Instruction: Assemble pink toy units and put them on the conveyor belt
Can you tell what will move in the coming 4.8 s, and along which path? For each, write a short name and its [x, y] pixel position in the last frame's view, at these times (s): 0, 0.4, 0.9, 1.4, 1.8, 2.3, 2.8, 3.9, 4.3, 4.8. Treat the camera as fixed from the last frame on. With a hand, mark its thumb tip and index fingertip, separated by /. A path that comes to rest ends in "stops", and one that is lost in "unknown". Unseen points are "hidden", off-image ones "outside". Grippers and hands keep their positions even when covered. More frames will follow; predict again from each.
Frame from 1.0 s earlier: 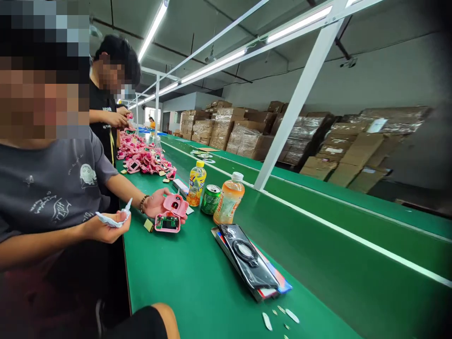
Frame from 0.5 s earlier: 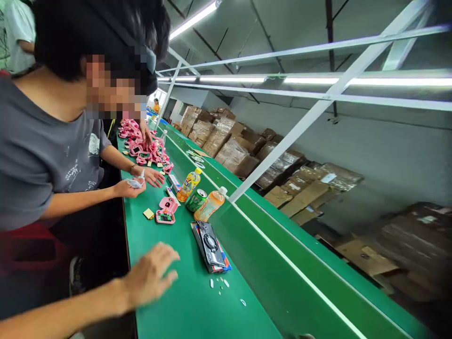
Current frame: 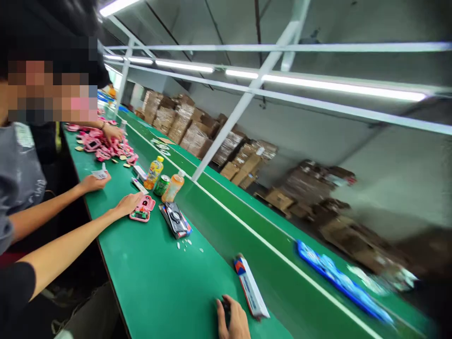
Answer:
pink toy camera shell: [143, 209] outside outside outside outside outside outside outside outside outside
small battery with yellow tape: [130, 237] [143, 273] outside [172, 325] [171, 331] [171, 313] hidden outside outside outside
left hand: [147, 200]/[144, 199] [206, 317]/[199, 321] outside/[166, 335] [180, 333]/[176, 334] [176, 338]/[177, 331] [176, 312]/[173, 289] outside/[188, 306] outside outside outside
right hand: [216, 301]/[218, 297] outside outside [180, 328]/[174, 324] outside/[173, 335] outside unknown

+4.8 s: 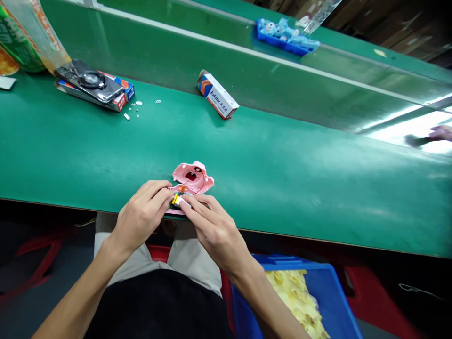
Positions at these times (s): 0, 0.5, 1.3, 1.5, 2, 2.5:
pink toy camera shell: [189, 186] [190, 188] [179, 196] [147, 177] hidden [157, 130]
small battery with yellow tape: [177, 201] [179, 200] [176, 200] [147, 180] hidden hidden
left hand: [171, 198]/[176, 195] [175, 212]/[179, 198] [166, 210]/[166, 196] [117, 188]/[124, 153] [54, 102]/[96, 55] [132, 129]/[143, 119]
right hand: [192, 213]/[176, 202] [194, 210]/[180, 204] [172, 175]/[184, 169] [172, 162]/[148, 137] unknown

